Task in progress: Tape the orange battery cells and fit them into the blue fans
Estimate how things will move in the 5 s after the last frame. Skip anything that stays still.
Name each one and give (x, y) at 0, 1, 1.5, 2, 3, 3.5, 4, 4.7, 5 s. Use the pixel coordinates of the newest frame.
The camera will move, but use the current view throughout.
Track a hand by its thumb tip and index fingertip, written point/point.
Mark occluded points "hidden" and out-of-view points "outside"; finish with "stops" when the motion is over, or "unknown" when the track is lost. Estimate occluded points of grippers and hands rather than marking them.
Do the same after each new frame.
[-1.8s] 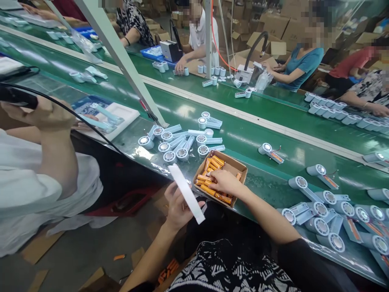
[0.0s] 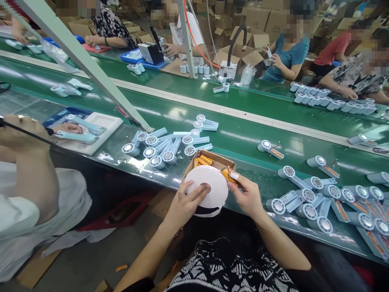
white tape roll: (206, 189) (205, 172) (211, 171) (211, 171) (211, 171) (200, 170) (196, 172) (190, 174) (198, 174)
orange battery cell: (228, 176) (319, 176) (359, 204) (287, 143) (273, 147) (265, 149) stops
orange battery cell: hidden hidden hidden hidden hidden hidden (203, 191) (221, 160) (220, 166)
blue handheld fan: (205, 126) (205, 126) (233, 135) (258, 142) (252, 141) (258, 144) stops
left hand: (198, 196)/(209, 188) (201, 189)/(209, 171) unknown
right hand: (228, 184)/(225, 173) (310, 177)/(334, 170) (325, 203)/(331, 195) (264, 147)/(265, 144) (247, 151)/(246, 149) (226, 171)/(233, 174) (202, 203)/(204, 199) (223, 163)/(229, 162) (219, 170)/(223, 168)

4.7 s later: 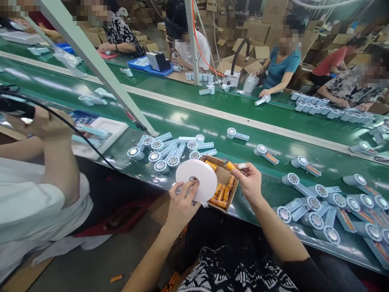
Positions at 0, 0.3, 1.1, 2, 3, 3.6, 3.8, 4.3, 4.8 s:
white tape roll: (196, 180) (204, 180) (212, 186) (215, 187) (211, 188) (174, 179) (175, 182) (191, 186) (212, 184)
orange battery cell: (232, 167) (225, 173) (299, 155) (257, 151) hidden (270, 153) stops
orange battery cell: hidden hidden hidden hidden hidden hidden (211, 194) (230, 179) (243, 181)
blue handheld fan: (237, 135) (237, 135) (237, 135) (248, 148) (253, 145) (264, 149) stops
left hand: (194, 196)/(198, 184) (200, 195)/(208, 183) (218, 210)/(219, 188) (245, 146)/(246, 147) (227, 187)/(227, 177) (184, 195)/(180, 183) (183, 195)/(177, 184) (184, 200)/(194, 188) (203, 197)/(222, 190)
right hand: (231, 170)/(236, 169) (226, 177)/(230, 174) (302, 152)/(306, 150) (264, 148)/(266, 141) (253, 155)/(254, 149) (207, 238)/(213, 241) (211, 205)/(210, 201) (237, 179)/(232, 172) (240, 188)/(233, 178)

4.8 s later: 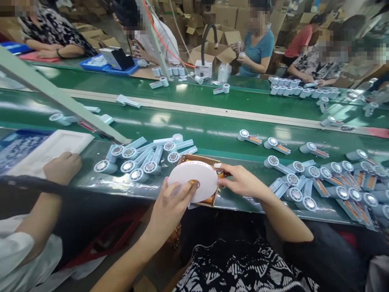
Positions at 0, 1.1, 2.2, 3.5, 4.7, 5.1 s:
white tape roll: (193, 181) (187, 178) (180, 174) stops
orange battery cell: (220, 172) (365, 172) (261, 129) hidden (246, 134) (245, 137)
blue handheld fan: hidden (287, 164) (239, 143) (240, 141) (244, 140) (244, 139)
left hand: (183, 196)/(200, 186) (198, 192)/(202, 179) (232, 145)/(233, 145) (236, 147)/(239, 141) (244, 141)/(245, 142) (249, 136)/(247, 138)
right hand: (218, 179)/(210, 172) (307, 168)/(311, 159) (247, 142)/(245, 137) (242, 149)/(242, 149) (249, 143)/(245, 143) (247, 146)/(245, 144)

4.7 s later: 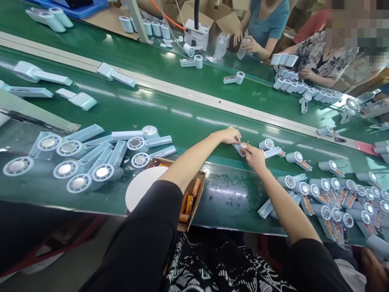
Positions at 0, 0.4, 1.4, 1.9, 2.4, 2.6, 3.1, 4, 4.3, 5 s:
white tape roll: (143, 188) (143, 188) (162, 193) (137, 206) (85, 215) (102, 213) (152, 210) (168, 206) (189, 223) (168, 203)
orange battery cell: (243, 148) (241, 149) (286, 159) stops
orange battery cell: hidden hidden hidden hidden hidden (172, 220) outside (205, 247) (244, 206) (316, 220)
blue handheld fan: (238, 147) (238, 144) (273, 152) stops
blue handheld fan: (272, 152) (272, 152) (256, 170) (249, 177) stops
left hand: (237, 144)/(238, 144) (244, 138)/(241, 139) (170, 204)/(172, 189) (123, 234)/(132, 222) (106, 236)/(85, 222) (118, 235)/(101, 222) (141, 233)/(154, 217) (160, 227)/(182, 218) (181, 240)/(194, 228) (238, 174)/(236, 174)

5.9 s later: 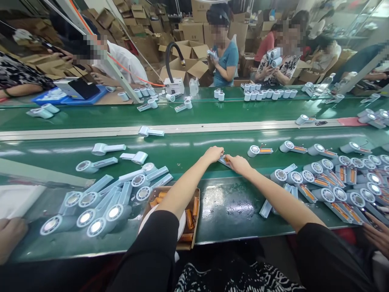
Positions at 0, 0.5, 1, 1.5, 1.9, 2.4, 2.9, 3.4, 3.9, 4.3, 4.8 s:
white tape roll: (170, 221) (170, 221) (156, 223) (122, 234) (142, 241) (164, 239) (163, 230) (177, 242) (172, 227) stops
orange battery cell: (227, 160) (238, 158) (249, 156) stops
orange battery cell: hidden hidden hidden (166, 223) (153, 223) (150, 236) (181, 218) (268, 168) (335, 233) (337, 236) (286, 208)
blue handheld fan: (224, 160) (225, 159) (250, 157) stops
blue handheld fan: hidden hidden hidden hidden hidden hidden hidden hidden (272, 218) (243, 193) (221, 187)
left hand: (223, 155)/(222, 155) (219, 165)/(221, 159) (156, 251)/(158, 226) (139, 250)/(128, 235) (148, 261)/(149, 242) (161, 256)/(173, 237) (162, 244)/(177, 230) (175, 257)/(184, 240) (264, 230)/(264, 210) (234, 181)/(231, 181) (214, 195)/(216, 190)
right hand: (227, 164)/(225, 160) (225, 162)/(226, 160) (188, 234)/(188, 222) (178, 229)/(181, 215) (179, 213)/(175, 208) (191, 222)/(178, 230) (192, 215)/(191, 209) (254, 173)/(259, 159) (326, 228)/(334, 218) (326, 232)/(333, 224) (282, 208)/(285, 196)

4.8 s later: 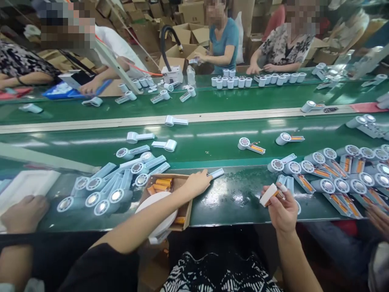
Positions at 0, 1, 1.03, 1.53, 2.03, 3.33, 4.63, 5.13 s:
white tape roll: (156, 214) (156, 214) (156, 214) (156, 214) (156, 214) (90, 238) (149, 217) (142, 220)
orange battery cell: (270, 195) (223, 140) (223, 141) hidden hidden (221, 152) stops
orange battery cell: hidden hidden hidden hidden hidden (176, 219) (176, 202) (176, 197)
blue handheld fan: (213, 175) (218, 141) (219, 141) (218, 142) (215, 142) (213, 150) stops
left hand: (208, 183)/(210, 179) (222, 144)/(223, 145) (222, 144)/(223, 145) (221, 140)/(224, 142) (218, 145)/(222, 137) (134, 240)/(117, 226) (155, 232)/(163, 215) (148, 228)/(164, 215)
right hand: (271, 196)/(276, 184) (231, 143)/(229, 145) (231, 143)/(229, 144) (231, 145)/(229, 147) (229, 142)/(229, 145) (170, 222)/(177, 212) (177, 209)/(184, 181) (174, 208)/(171, 197)

